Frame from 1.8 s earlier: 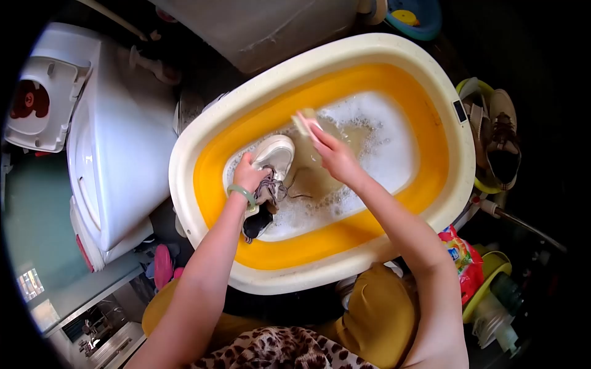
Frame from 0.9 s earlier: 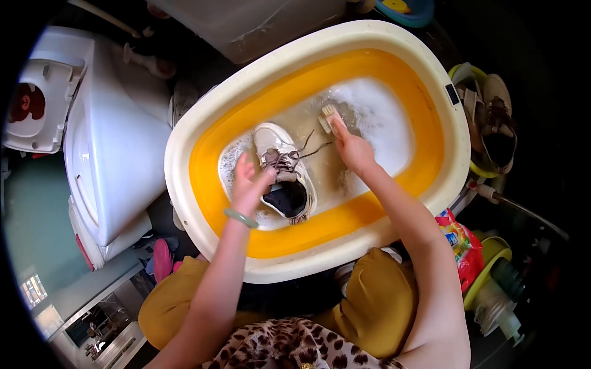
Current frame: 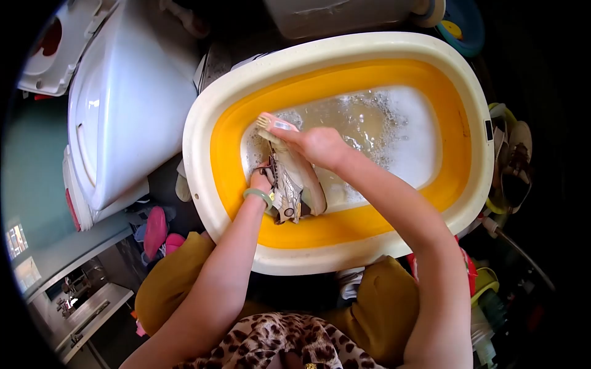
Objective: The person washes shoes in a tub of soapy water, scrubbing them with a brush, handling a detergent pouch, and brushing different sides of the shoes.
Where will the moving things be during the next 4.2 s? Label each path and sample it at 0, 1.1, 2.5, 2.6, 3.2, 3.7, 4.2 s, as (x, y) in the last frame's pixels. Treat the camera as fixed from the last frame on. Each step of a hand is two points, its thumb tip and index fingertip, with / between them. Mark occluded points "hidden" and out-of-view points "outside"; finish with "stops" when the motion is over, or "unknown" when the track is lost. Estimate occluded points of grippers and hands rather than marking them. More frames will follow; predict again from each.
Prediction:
pink-handled scrub brush: (279, 126) (362, 127) (355, 131) (322, 140) (315, 132) (305, 144) (371, 137)
cream sneaker with dark laces: (292, 177) (294, 171) (318, 149) (310, 148) (306, 144) (309, 152) (310, 149)
left hand: (257, 151)/(262, 146) (280, 176)/(277, 175) (303, 154)/(315, 148) (301, 149)/(317, 141) (297, 141)/(314, 131) (293, 149)/(306, 142) (277, 141)/(298, 131)
right hand: (293, 134)/(269, 122) (363, 137)/(356, 134) (351, 152)/(346, 126) (326, 160)/(318, 138) (319, 145)/(306, 126) (326, 149)/(304, 137) (368, 152)/(358, 134)

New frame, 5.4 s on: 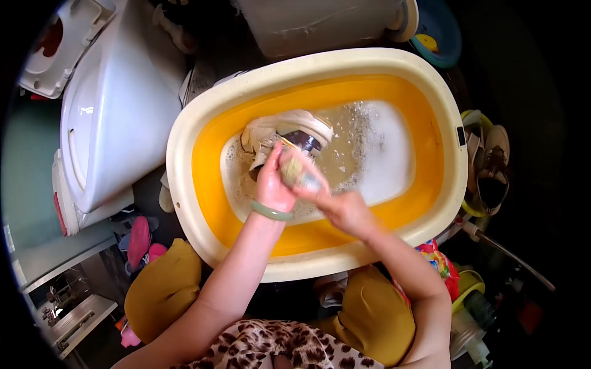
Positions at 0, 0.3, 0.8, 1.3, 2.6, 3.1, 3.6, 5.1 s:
pink-handled scrub brush: (303, 175) (360, 118) (358, 133) (303, 149) (333, 188) hidden hidden (332, 192)
cream sneaker with dark laces: (284, 140) (286, 156) (270, 173) (266, 185) (257, 205) outside (258, 333) (500, 172)
left hand: (269, 132)/(282, 128) (266, 139)/(277, 132) (237, 171)/(250, 162) (230, 176)/(244, 168) (198, 182)/(219, 164) (165, 260)/(221, 226) (235, 222)/(258, 210) (286, 204)/(294, 181)
right hand: (314, 193)/(292, 179) (347, 125)/(345, 108) (348, 142)/(344, 126) (301, 151)/(296, 136) (341, 193)/(335, 172) (308, 329)/(286, 319) (294, 298)/(249, 280) (470, 160)/(482, 140)

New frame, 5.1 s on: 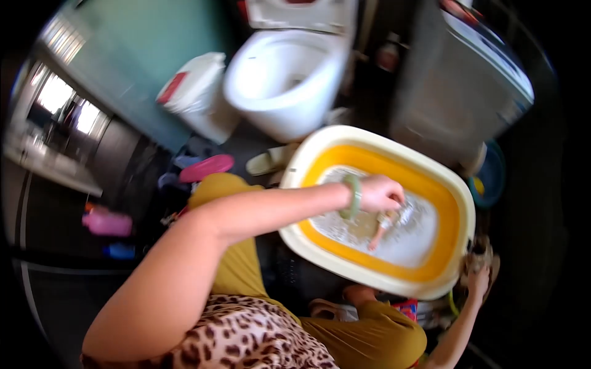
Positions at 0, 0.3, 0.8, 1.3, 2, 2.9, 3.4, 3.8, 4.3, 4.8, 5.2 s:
cream sneaker with dark laces: (480, 263) (466, 266) stops
left hand: (388, 192)/(391, 188) (380, 187)/(381, 183) (211, 102)/(219, 94) (170, 221)/(172, 218) (175, 206)/(177, 204) (320, 214)/(327, 217) (179, 171)/(184, 170) (160, 178)/(164, 178) (162, 178)/(166, 178) (169, 197)/(173, 197) (170, 204)/(173, 203)
right hand: (463, 255)/(476, 246) (408, 238)/(411, 221) (357, 211)/(355, 196) (362, 226)/(368, 221) (357, 228)/(358, 214) (454, 268)/(460, 248) (445, 291)/(452, 276) (432, 299)/(440, 286) (349, 321)/(352, 317) (316, 312)/(329, 307) (332, 310)/(340, 307)

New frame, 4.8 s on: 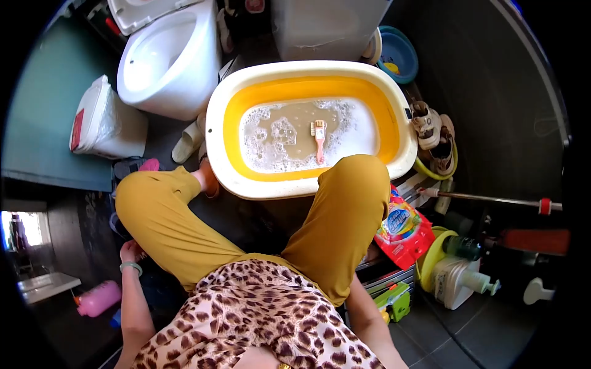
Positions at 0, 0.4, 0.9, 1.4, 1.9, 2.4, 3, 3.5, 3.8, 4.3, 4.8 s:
white and grey sneaker: hidden hidden hidden (366, 247) (428, 190) (237, 113) (248, 145) (252, 145) (250, 143) (256, 148) (254, 138)
white and grey sneaker: hidden hidden hidden (396, 240) (457, 187) (301, 63) (297, 133) (300, 168) stops
left hand: (126, 227)/(128, 225) (130, 233)/(132, 231) (136, 233)/(137, 229) (130, 228)/(132, 223) (76, 101)/(85, 87) (218, 107)/(258, 94) (225, 132)/(258, 128) (220, 136)/(255, 135) (211, 140)/(254, 138) (225, 147)/(251, 145) (236, 138)/(248, 137)
right hand: (319, 245)/(326, 233) (331, 233)/(337, 226) (339, 198)/(337, 197) (387, 216)/(380, 208) (445, 179)/(448, 156) (290, 103)/(278, 72) (300, 140)/(287, 121) (304, 183)/(299, 180) (303, 201)/(300, 199) (301, 208)/(297, 207) (301, 207)/(295, 207)

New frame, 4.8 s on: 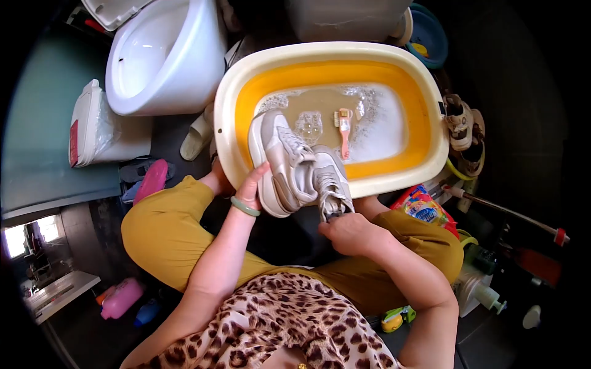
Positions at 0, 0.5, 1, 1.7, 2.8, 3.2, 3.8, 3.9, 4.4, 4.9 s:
white and grey sneaker: (283, 163) (274, 160) (267, 99) (275, 120) (277, 117) (286, 122) (272, 131) (273, 131) (276, 127) (284, 117)
white and grey sneaker: (331, 184) (335, 177) (331, 121) (316, 120) (330, 110) (320, 118) (343, 134) (345, 136) (340, 121) (324, 116)
left hand: (258, 149)/(271, 141) (253, 137)/(263, 133) (270, 107)/(246, 78) (280, 124)/(259, 102) (284, 125)/(265, 96) (292, 133)/(276, 108) (244, 117)/(255, 110) (238, 118)/(255, 112) (272, 110)/(253, 89) (294, 127)/(274, 98)
right hand: (329, 222)/(323, 220) (337, 183)/(333, 182) (345, 129)/(348, 122) (324, 114)/(337, 106) (311, 121)/(322, 97) (306, 136)/(315, 109) (353, 120)/(341, 117) (357, 125)/(342, 121) (327, 110)/(340, 91) (307, 133)/(321, 108)

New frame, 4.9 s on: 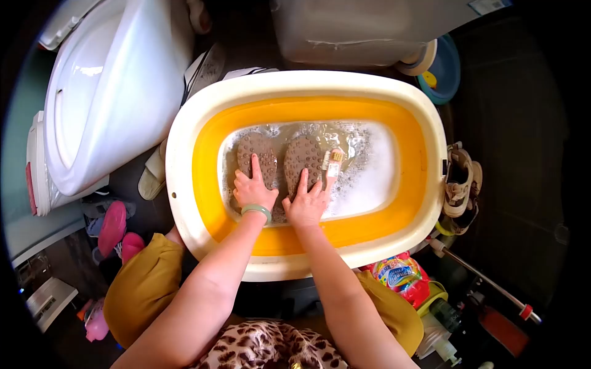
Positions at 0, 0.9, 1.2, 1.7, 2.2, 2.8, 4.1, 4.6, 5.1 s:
white and grey sneaker: (256, 164) (239, 196) (244, 195) stops
white and grey sneaker: (303, 166) (321, 224) (316, 220) (322, 215) (307, 204) (334, 198) (317, 220) (320, 221) (301, 180)
left hand: (266, 177)/(244, 141) (241, 184)/(216, 156) (241, 179)/(229, 161) (274, 195)/(286, 198) (269, 197)/(272, 186) (289, 190)/(305, 192) (274, 204)/(298, 190) (301, 182)/(322, 165) (295, 154)/(303, 149)
right hand: (281, 186)/(301, 158) (340, 225)/(318, 204) (331, 219)/(319, 199) (315, 218)/(338, 173) (302, 196)/(320, 169) (303, 229)/(334, 205) (329, 237)/(327, 192) (414, 320)/(441, 306) (410, 282)/(416, 270)

